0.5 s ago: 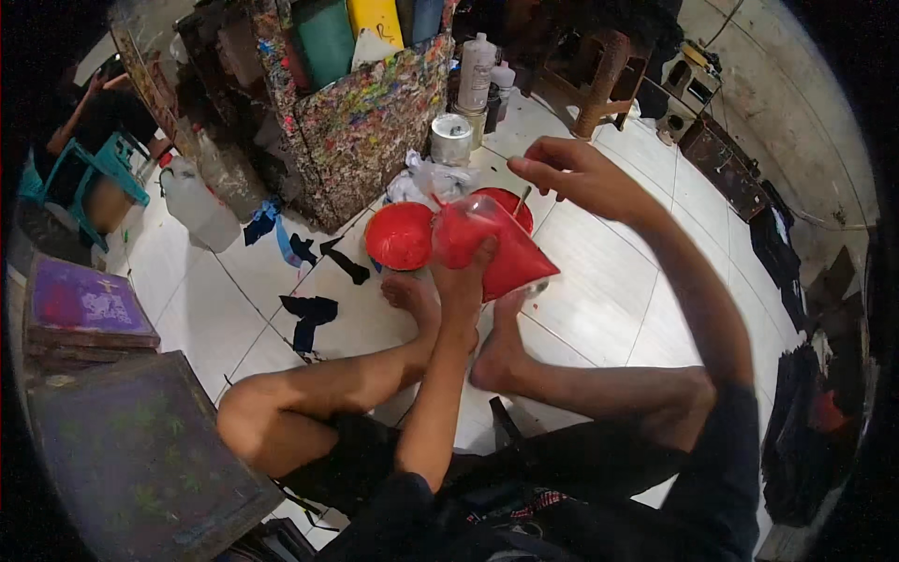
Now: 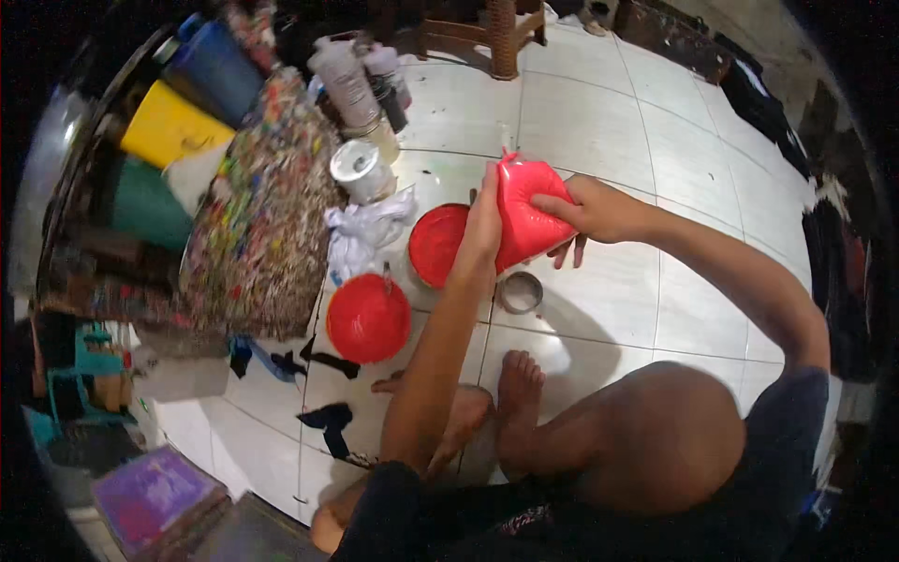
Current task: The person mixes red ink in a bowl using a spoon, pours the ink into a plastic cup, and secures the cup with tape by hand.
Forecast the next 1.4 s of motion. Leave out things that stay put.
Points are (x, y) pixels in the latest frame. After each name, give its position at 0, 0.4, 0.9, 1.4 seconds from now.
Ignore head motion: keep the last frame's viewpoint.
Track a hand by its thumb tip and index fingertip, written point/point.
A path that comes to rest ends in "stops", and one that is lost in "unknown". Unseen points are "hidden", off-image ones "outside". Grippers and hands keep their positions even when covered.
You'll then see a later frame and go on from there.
plastic bag of red ink: (531, 211) (532, 150) (372, 15) hidden
left hand: (490, 170)/(529, 184) (493, 125)/(483, 135) (324, 353)/(324, 348) (344, 408)/(362, 416)
right hand: (533, 202)/(537, 230) (570, 119)/(514, 116) outside/(358, 3) (412, 22)/(405, 37)

